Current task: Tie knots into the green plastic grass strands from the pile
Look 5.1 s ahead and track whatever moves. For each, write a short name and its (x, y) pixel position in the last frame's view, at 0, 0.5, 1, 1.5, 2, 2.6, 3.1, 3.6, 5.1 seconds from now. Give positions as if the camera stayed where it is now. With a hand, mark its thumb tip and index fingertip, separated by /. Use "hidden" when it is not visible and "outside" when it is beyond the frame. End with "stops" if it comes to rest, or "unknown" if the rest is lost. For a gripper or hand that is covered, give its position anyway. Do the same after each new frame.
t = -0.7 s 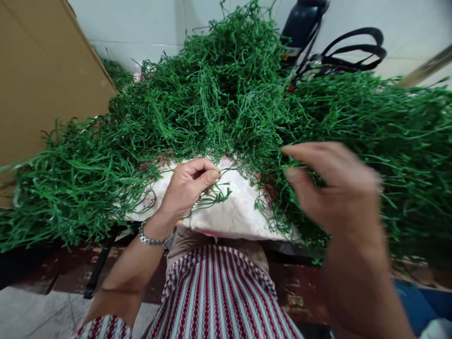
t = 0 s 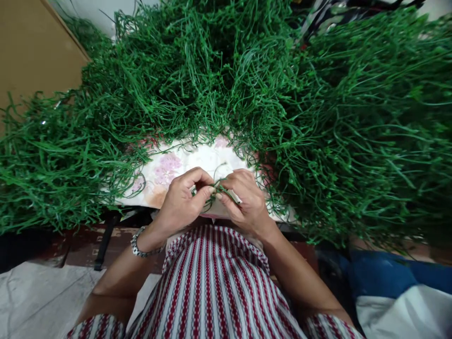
green plastic grass strands: (218, 187) (216, 202) (217, 222) (217, 199) (213, 203) (214, 204) (207, 207) (202, 201) (210, 201)
left hand: (210, 187)/(213, 190) (213, 200)/(221, 203) (212, 219)/(213, 231) (218, 198)/(219, 200) (213, 193)/(214, 196) (212, 196)/(216, 195) (209, 183)/(208, 190) (208, 177)/(207, 180) (205, 203)/(207, 204)
right hand: (219, 193)/(218, 190) (218, 208)/(219, 207) (222, 227)/(234, 231) (210, 210)/(214, 193) (210, 208)/(211, 196) (211, 204)/(211, 200) (209, 210)/(211, 217) (216, 198)/(210, 195) (212, 206)/(213, 207)

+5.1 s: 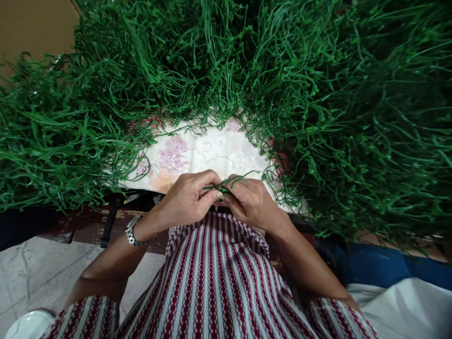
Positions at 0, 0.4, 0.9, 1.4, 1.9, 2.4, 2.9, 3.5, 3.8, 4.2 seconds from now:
green plastic grass strands: (222, 188) (224, 193) (222, 219) (220, 231) (208, 173) (214, 175) (210, 179) (202, 169) (210, 169) (213, 169)
left hand: (217, 191)/(219, 192) (211, 194)/(212, 204) (212, 213)/(203, 222) (219, 238)/(214, 243) (216, 173)/(211, 176) (215, 169)/(215, 171) (214, 165)/(214, 170) (208, 145)/(202, 150) (211, 148)/(205, 152) (220, 151)/(215, 156)
right hand: (224, 194)/(224, 196) (231, 198)/(228, 202) (232, 218)/(236, 226) (231, 238)/(238, 246) (240, 174)/(232, 174) (215, 185)/(212, 186) (214, 191)/(215, 200) (219, 180)/(217, 177) (210, 177)/(211, 159) (213, 176)/(209, 162)

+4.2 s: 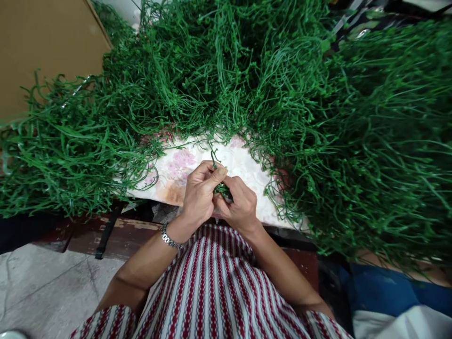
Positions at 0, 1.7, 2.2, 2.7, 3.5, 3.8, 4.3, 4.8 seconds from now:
tangled clump of green plastic grass: hidden hidden hidden (175, 53) (269, 1) (244, 47) (206, 120) (219, 171)
left hand: (227, 168)/(222, 173) (33, 111)/(37, 115) (39, 130)/(16, 91) (195, 144)/(199, 145) (124, 109)/(126, 101) (90, 92)/(96, 87) (186, 152)/(189, 142) (191, 211)/(201, 210)

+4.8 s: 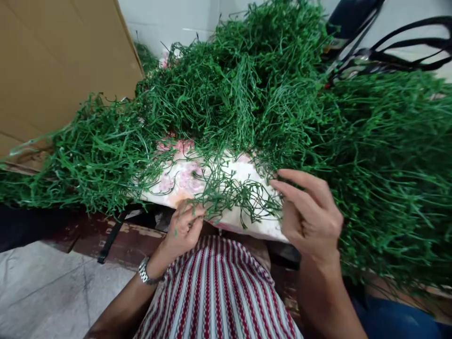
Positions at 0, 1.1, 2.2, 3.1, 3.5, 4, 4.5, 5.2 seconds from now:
green plastic grass strands: hidden (208, 189) (221, 209) (230, 209) (221, 220) (229, 219) (228, 230) (213, 213)
left hand: (200, 218)/(208, 217) (170, 176)/(163, 174) (212, 207)/(218, 205) (225, 210)/(229, 207) (224, 215)/(229, 224) (223, 220)/(228, 227) (215, 228)/(215, 243) (227, 193)/(227, 194)
right hand: (279, 197)/(264, 180) (254, 196)/(252, 194) (235, 209)/(228, 201) (238, 209)/(235, 204) (229, 238)/(218, 207) (225, 224)/(219, 209) (234, 233)/(236, 239) (255, 208)/(250, 204)

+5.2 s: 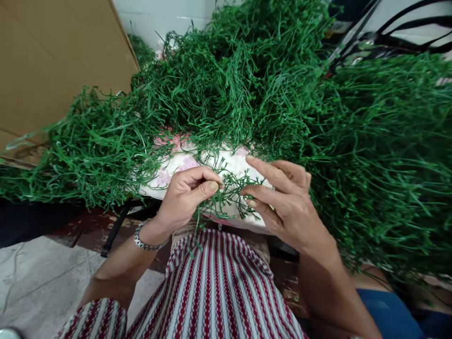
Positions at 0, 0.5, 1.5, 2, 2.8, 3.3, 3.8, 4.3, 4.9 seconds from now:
green plastic grass strands: (208, 202) (224, 202) (228, 238) (193, 203) (221, 189) (221, 193) (212, 194) (225, 197) (227, 196)
left hand: (222, 183)/(222, 184) (227, 187)/(228, 186) (226, 238)/(207, 245) (208, 179)/(208, 183) (236, 167)/(241, 169) (232, 178)/(232, 179) (223, 167)/(220, 174) (238, 181)/(242, 179) (220, 198)/(223, 202)
right hand: (251, 198)/(246, 195) (216, 206)/(218, 190) (230, 250)/(243, 247) unknown

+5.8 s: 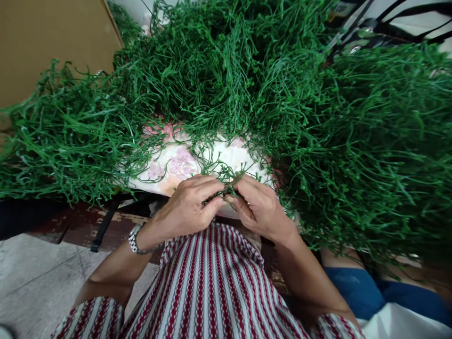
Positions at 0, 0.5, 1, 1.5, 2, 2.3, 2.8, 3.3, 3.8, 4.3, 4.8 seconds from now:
green plastic grass strands: (226, 191) (229, 213) (217, 200) (129, 75) (171, 96) (81, 82) (153, 127) (220, 164) (235, 177) (233, 183) (235, 184)
left hand: (219, 195)/(222, 200) (212, 216)/(207, 227) (213, 202)/(209, 213) (164, 75)/(174, 87) (172, 61)/(182, 83) outside/(45, 25) (146, 97)/(156, 104) (222, 162)/(224, 156) (231, 170)/(227, 173) (232, 180)/(233, 181) (234, 186)/(229, 191)
right hand: (227, 197)/(234, 203) (235, 219)/(240, 227) (234, 210)/(224, 205) (255, 176)/(241, 167) (234, 166)/(225, 158) (246, 166)/(237, 159) (259, 168)/(249, 160) (248, 172)/(237, 152) (232, 180)/(229, 177) (231, 186)/(230, 182) (233, 192)/(236, 189)

